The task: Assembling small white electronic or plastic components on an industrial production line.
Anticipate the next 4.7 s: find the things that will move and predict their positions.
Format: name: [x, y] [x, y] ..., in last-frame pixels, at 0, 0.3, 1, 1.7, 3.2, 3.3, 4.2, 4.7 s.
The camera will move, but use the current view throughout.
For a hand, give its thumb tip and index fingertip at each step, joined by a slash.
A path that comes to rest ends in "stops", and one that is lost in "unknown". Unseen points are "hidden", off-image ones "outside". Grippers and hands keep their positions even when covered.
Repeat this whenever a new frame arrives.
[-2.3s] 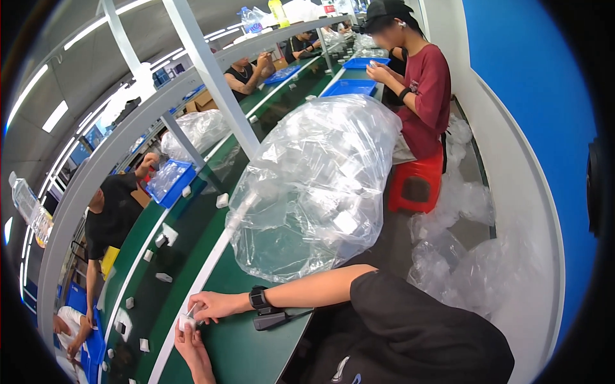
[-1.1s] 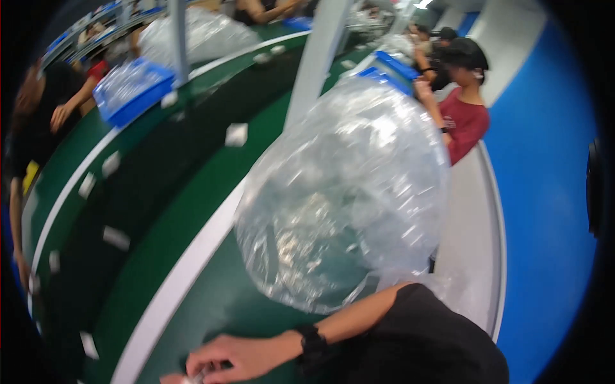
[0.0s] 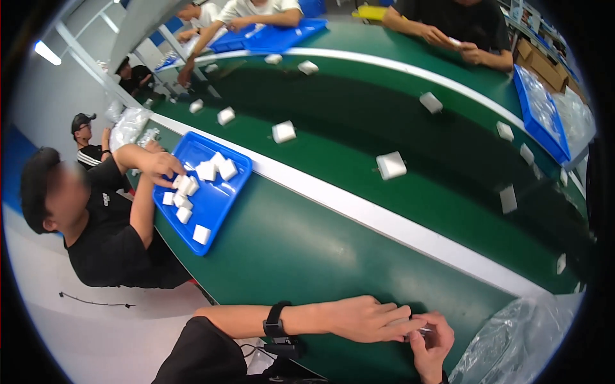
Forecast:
white wick block with translucent base: hidden hidden [417, 319] [405, 305] [402, 305] [402, 305] [397, 295] [397, 299]
clear plastic sleeve: [423, 329] [432, 316] [434, 314] [437, 313] [434, 312] [435, 311] [423, 306] [421, 310]
left hand: [400, 335]/[422, 316] [408, 326]/[427, 306] [409, 332]/[424, 308] [406, 316]/[417, 302] [410, 312]/[412, 303] [410, 312]/[411, 303] [401, 305]/[403, 290] [401, 300]/[405, 292]
right hand: [411, 333]/[418, 321] [422, 317]/[428, 306] [428, 322]/[433, 310] [424, 321]/[432, 304] [425, 321]/[433, 303] [426, 320]/[433, 302] [418, 314]/[430, 286] [415, 314]/[428, 294]

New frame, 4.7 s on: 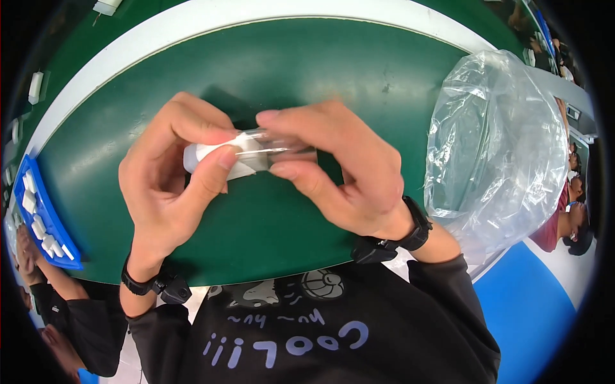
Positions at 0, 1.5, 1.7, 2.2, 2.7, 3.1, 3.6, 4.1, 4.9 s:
white wick block with translucent base: [219, 157] [248, 126] [250, 137] [262, 154] [259, 150] [257, 142] [267, 145] [271, 154] [250, 183]
clear plastic sleeve: [277, 150] [262, 124] [265, 135] [274, 153] [272, 148] [269, 142] [279, 143] [281, 153] [253, 173]
left hand: [228, 152]/[225, 135] [236, 180]/[206, 102] [232, 173]/[211, 117] [235, 174]/[219, 146] [241, 191]/[216, 143] [238, 177]/[210, 108] [238, 170]/[230, 141] [248, 172]/[239, 145] [260, 245]/[234, 129]
right hand: [277, 160]/[267, 113] [265, 164]/[265, 88] [268, 158]/[264, 105] [263, 167]/[265, 131] [259, 180]/[265, 117] [264, 173]/[263, 109] [271, 163]/[270, 124] [275, 167]/[273, 139] [260, 191]/[266, 82]

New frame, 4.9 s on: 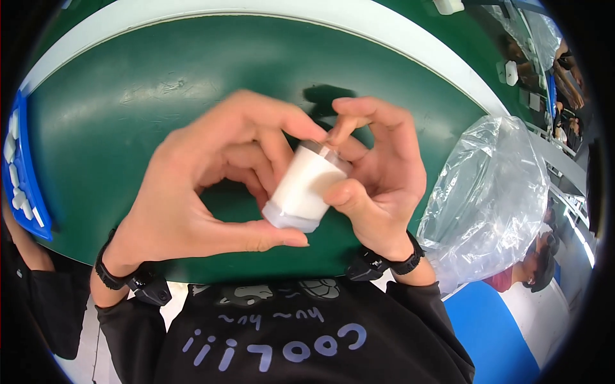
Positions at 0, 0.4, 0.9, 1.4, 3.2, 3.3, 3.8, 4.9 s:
white wick block with translucent base: [305, 189] [312, 238] [352, 209] [335, 184] [369, 108] [364, 103] outside hidden
clear plastic sleeve: [310, 180] [315, 227] [358, 200] [341, 181] [378, 116] [373, 111] outside hidden
left hand: [295, 252]/[300, 129] [302, 285]/[282, 172] [327, 250]/[368, 137] [316, 227]/[314, 194] [324, 120]/[377, 62] [316, 113]/[367, 57] unknown
right hand: [312, 199]/[345, 94] [305, 280]/[323, 165] [347, 258]/[394, 130] [327, 213]/[350, 129] [360, 148]/[419, 82] [357, 145]/[412, 79] [434, 146]/[441, 155] [488, 188]/[516, 191]

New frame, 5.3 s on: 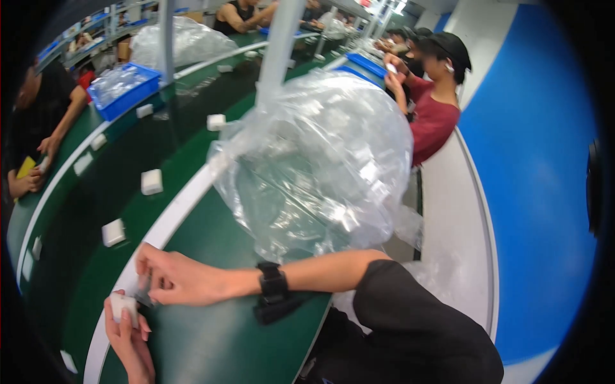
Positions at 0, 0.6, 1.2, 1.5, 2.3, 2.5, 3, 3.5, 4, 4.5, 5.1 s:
white wick block with translucent base: [123, 308] [134, 312] [140, 313] [143, 306] [147, 307] [148, 304] [139, 303] [137, 308] [138, 313] [146, 317] [148, 313]
clear plastic sleeve: [144, 284] [154, 296] [167, 289] [167, 295] [169, 286] [167, 288] [166, 272] [148, 292] [146, 296] [149, 313] [151, 310]
left hand: [122, 307]/[118, 289] [143, 317]/[132, 299] [148, 319]/[142, 308] [154, 315]/[144, 307] [153, 311]/[145, 308] [157, 308]/[148, 307] [138, 311]/[134, 303] [132, 314]/[130, 307] [135, 323]/[130, 318] [154, 334]/[131, 317] [143, 326]/[131, 308]
right hand: [155, 296]/[144, 272] [158, 300]/[144, 278] [166, 295]/[157, 273] [172, 301]/[160, 286] [169, 291]/[159, 269] [168, 293]/[156, 271] [165, 280]/[157, 255] [152, 297]/[136, 270] [151, 303]/[135, 282] [155, 323]/[138, 297] [157, 316]/[142, 299]

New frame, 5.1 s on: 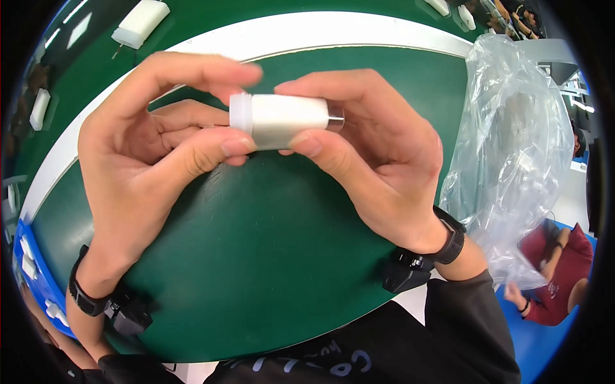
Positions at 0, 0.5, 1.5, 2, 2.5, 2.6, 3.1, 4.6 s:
white wick block with translucent base: [280, 121] [281, 143] [328, 111] [329, 117] [325, 126] [328, 120] [326, 139] [310, 133]
clear plastic sleeve: [298, 121] [299, 144] [345, 115] [342, 120] [339, 128] [343, 123] [340, 140] [312, 125]
left hand: [238, 139]/[241, 83] [238, 155]/[243, 110] [295, 121]/[290, 105] [295, 118]/[283, 115] [291, 146]/[274, 135] [291, 137]/[272, 124] [295, 152]/[279, 143] [310, 201]/[294, 124]
right hand: [299, 142]/[293, 86] [297, 164]/[288, 111] [335, 112]/[332, 86] [342, 112]/[336, 94] [341, 121]/[338, 92] [342, 114]/[343, 87] [336, 146]/[334, 117] [321, 155]/[319, 76]

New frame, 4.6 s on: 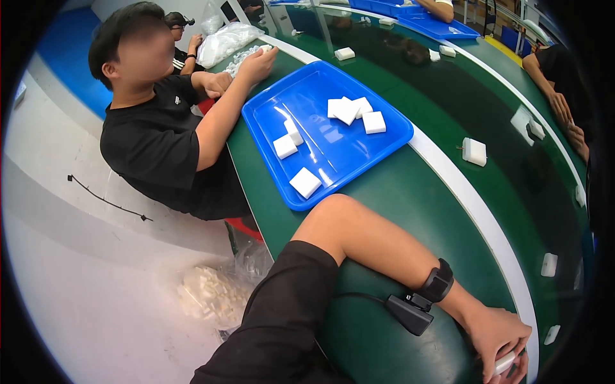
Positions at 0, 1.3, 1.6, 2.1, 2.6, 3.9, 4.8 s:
white wick block with translucent base: [504, 363] [516, 359] [511, 361] [506, 379] [509, 349] [509, 348] [542, 236]
clear plastic sleeve: [506, 362] [519, 357] [514, 360] [508, 377] [512, 347] [512, 346] [544, 232]
left hand: [481, 378]/[504, 355] [503, 379]/[527, 351] [481, 380]/[515, 350] outside/[518, 366] [481, 372]/[527, 332] [488, 360]/[508, 343] [530, 252]/[545, 232]
right hand: [498, 371]/[520, 353] [507, 365]/[530, 349] [500, 369]/[524, 354] [482, 380]/[515, 368] [485, 358]/[530, 341] [501, 357]/[528, 338] [497, 349]/[518, 332]

